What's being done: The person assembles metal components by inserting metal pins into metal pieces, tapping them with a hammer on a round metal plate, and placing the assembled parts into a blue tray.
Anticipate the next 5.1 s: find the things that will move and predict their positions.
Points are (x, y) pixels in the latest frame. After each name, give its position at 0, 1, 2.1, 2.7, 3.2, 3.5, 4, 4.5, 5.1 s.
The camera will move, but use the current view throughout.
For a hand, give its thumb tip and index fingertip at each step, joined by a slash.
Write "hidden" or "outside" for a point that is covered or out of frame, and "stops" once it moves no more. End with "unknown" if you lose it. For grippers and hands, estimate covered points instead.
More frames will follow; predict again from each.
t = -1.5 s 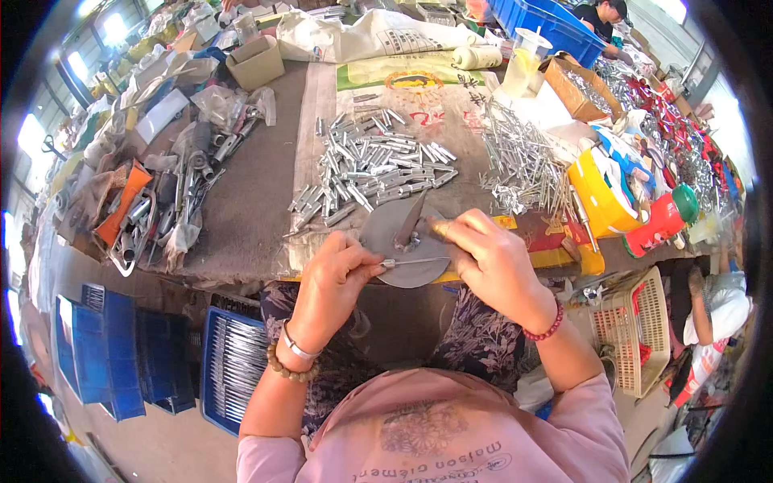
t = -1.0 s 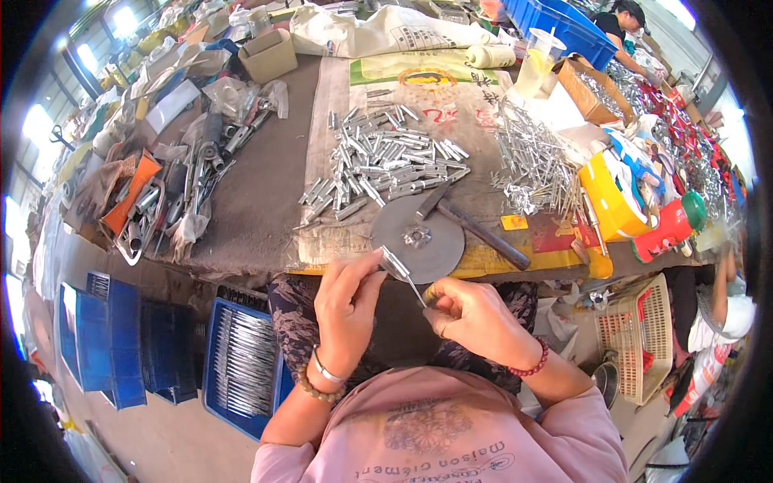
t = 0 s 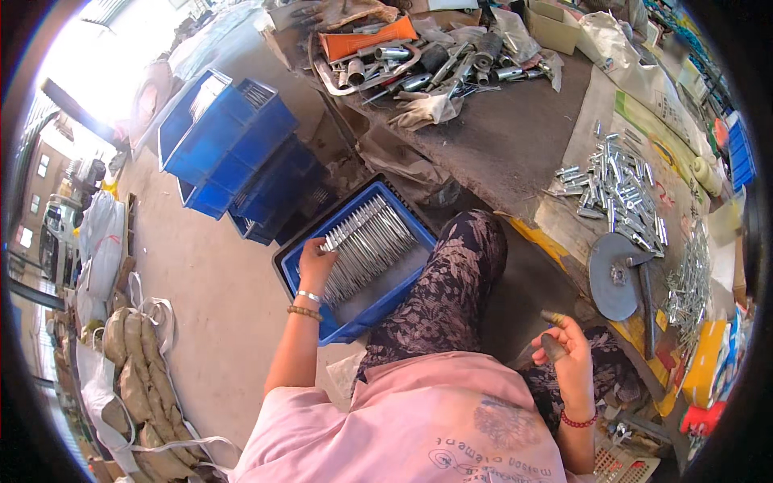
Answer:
left hand: (335, 253)/(323, 240) (535, 180)/(538, 168) (580, 271)/(589, 263) (584, 275)/(591, 266) (582, 277)/(590, 268) (579, 278)/(588, 269) (579, 276)/(587, 269) (582, 278)/(588, 271) (586, 279)/(591, 274)
right hand: (543, 337)/(544, 316) (543, 347)/(545, 324) (680, 312)/(682, 307) (611, 304)/(615, 297) (610, 302)/(614, 300) (605, 301)/(609, 292) (657, 310)/(660, 309) (653, 307)/(659, 303) (611, 288)/(626, 257)

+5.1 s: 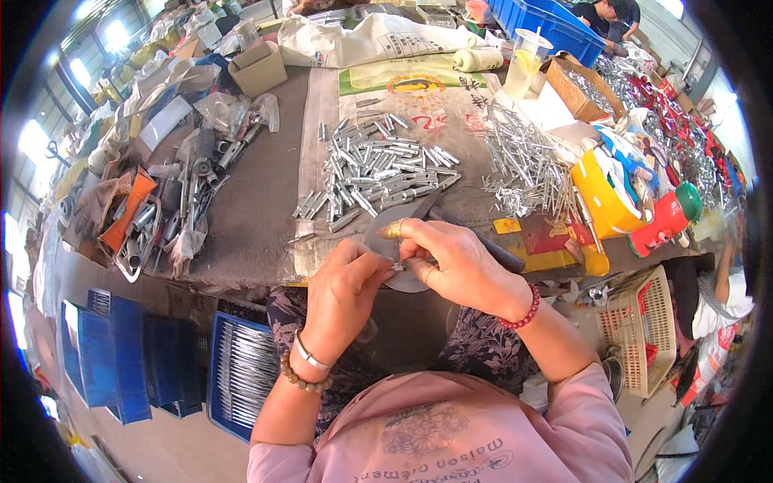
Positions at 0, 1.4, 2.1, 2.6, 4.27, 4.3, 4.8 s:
hammer with dark handle: (449, 220) (420, 246) (445, 227) (461, 233) stops
right hand: (412, 260)/(394, 230) (463, 280)/(438, 252) (468, 251)/(452, 216) (470, 164)/(465, 156) (412, 263)/(398, 238) (411, 263)/(396, 237) (429, 265)/(411, 239)

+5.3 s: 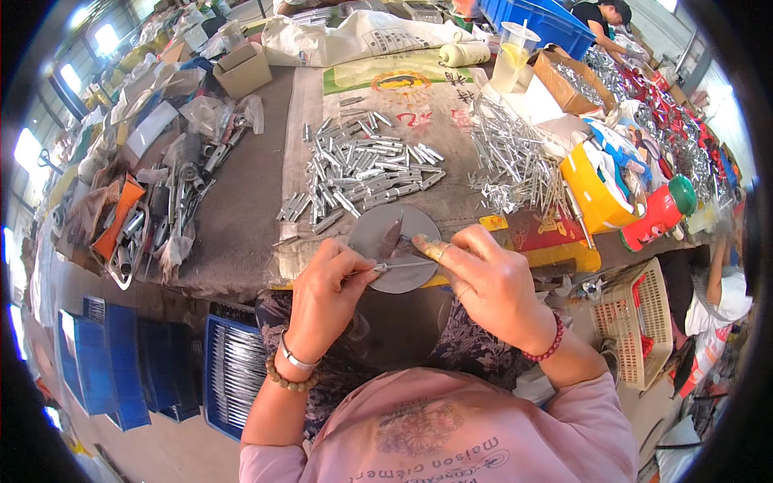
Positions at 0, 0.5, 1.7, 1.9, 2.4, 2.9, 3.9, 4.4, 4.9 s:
hammer with dark handle: (406, 240) (403, 255) (425, 233) stops
silver cylindrical metal piece: (380, 267) (378, 267) (357, 286) (321, 297) (227, 394) hidden hidden hidden hidden
thin metal pin: (411, 263) hidden (378, 324) (349, 341) hidden hidden hidden hidden hidden
silver cylindrical metal piece: hidden hidden hidden hidden hidden hidden (278, 227) (287, 236) (370, 262)
left hand: (369, 277)/(365, 267) (370, 274)/(366, 265) (363, 304)/(342, 275) (327, 315)/(310, 290) (232, 394)/(222, 391) (208, 378)/(202, 378) (269, 228)/(273, 222) (277, 246)/(278, 235) (362, 270)/(361, 259)
right hand: (455, 271)/(421, 244) (447, 282)/(419, 262) (387, 350)/(383, 334) (388, 355)/(371, 326) (397, 333)/(385, 314) (402, 341)/(384, 326) (522, 232)/(523, 213) (540, 190)/(545, 166) (439, 267)/(436, 258)

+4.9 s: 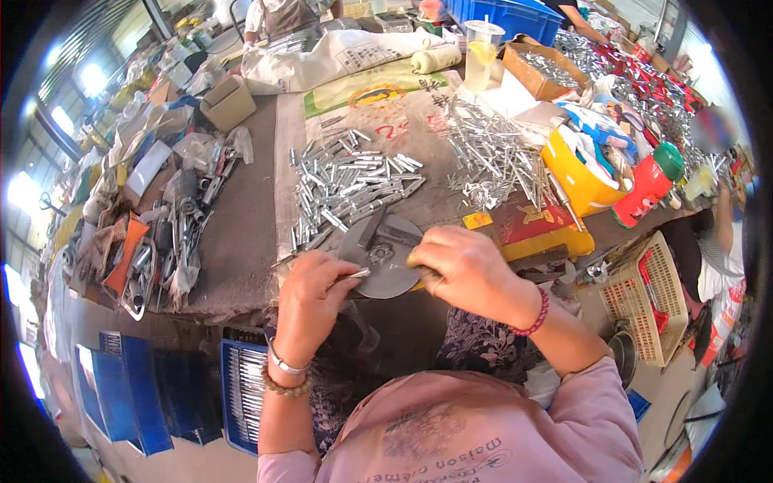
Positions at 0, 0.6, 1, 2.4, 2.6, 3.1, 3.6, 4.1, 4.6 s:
hammer with dark handle: (402, 237) (402, 237) (402, 237) (402, 237) (402, 237) (379, 248) (407, 231) (390, 265) (389, 257)
thin metal pin: (399, 269) (377, 273) (377, 277) hidden hidden hidden hidden hidden (394, 270)
left hand: (353, 282)/(350, 272) (353, 282)/(351, 271) (358, 287)/(357, 278) (358, 287)/(358, 282) (359, 285)/(360, 279) (372, 280)/(365, 276) (364, 279)/(356, 277) (359, 285)/(357, 275) (357, 283)/(355, 274)
right hand: (424, 271)/(419, 262) (402, 277)/(402, 274) (398, 278)/(396, 276) (380, 270)/(357, 246) (381, 267)/(357, 244) (402, 264)/(370, 239) (446, 258)/(419, 233) (443, 286)/(405, 268) (436, 283)/(401, 259)

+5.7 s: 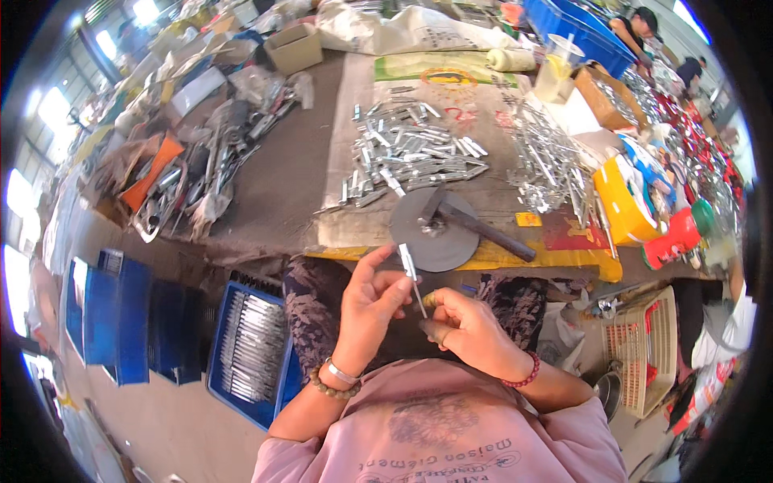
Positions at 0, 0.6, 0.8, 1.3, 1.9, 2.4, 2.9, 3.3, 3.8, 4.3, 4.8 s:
silver cylindrical metal piece: (407, 260) (231, 354) (232, 364) hidden hidden hidden hidden hidden hidden hidden hidden
thin metal pin: (419, 298) (250, 365) (254, 377) hidden hidden hidden hidden hidden hidden hidden hidden
silver cylindrical metal piece: hidden hidden hidden hidden (343, 198) (345, 202) (412, 232) (414, 246) (413, 241) (415, 249) (415, 249)
thin metal pin: hidden hidden hidden hidden hidden hidden (542, 197) (443, 246) (440, 245) (435, 249) (447, 249)
left hand: (405, 278)/(392, 247) (238, 356)/(227, 350) (236, 367)/(227, 363) (221, 353)/(210, 355) (336, 208)/(337, 187) (333, 206)/(333, 197) (399, 239)/(399, 230) (404, 251)/(406, 240) (403, 247)/(404, 236) (405, 253)/(406, 243) (403, 253)/(405, 244)
right hand: (425, 328)/(425, 310) (435, 313)/(427, 294) (430, 313)/(422, 296) (433, 317)/(421, 301) (453, 322)/(446, 299) (571, 203)/(576, 189) (532, 209)/(536, 195) (468, 259)/(473, 251) (468, 258)/(471, 256) (462, 261)/(464, 257) (533, 208)/(531, 198)

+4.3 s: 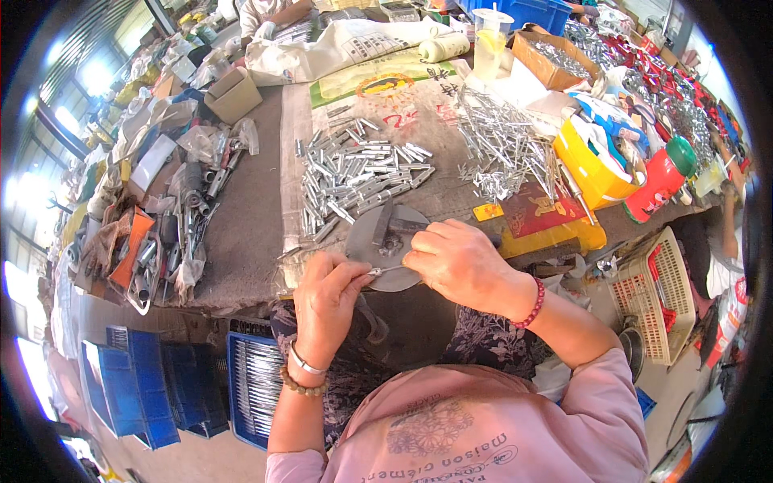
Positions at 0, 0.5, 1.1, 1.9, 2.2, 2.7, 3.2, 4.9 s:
silver cylindrical metal piece: (373, 272) (373, 272) (376, 272) (376, 271) (375, 270) (375, 271) (375, 271) (356, 295)
thin metal pin: (391, 268) (405, 264) (409, 263) hidden hidden hidden (402, 262) (382, 326)
left hand: (365, 278)/(362, 269) (363, 279)/(361, 270) (367, 280)/(363, 270) (367, 278)/(363, 268) (369, 280)/(364, 272) (364, 275)/(361, 270) (368, 277)/(360, 272) (362, 311)/(342, 283)
right hand: (421, 273)/(422, 269) (487, 196)/(482, 187) (465, 201)/(454, 195) (390, 266)/(387, 260) (387, 272)/(387, 266) (388, 271)/(388, 267) (439, 245)/(424, 219) (393, 347)/(388, 334)

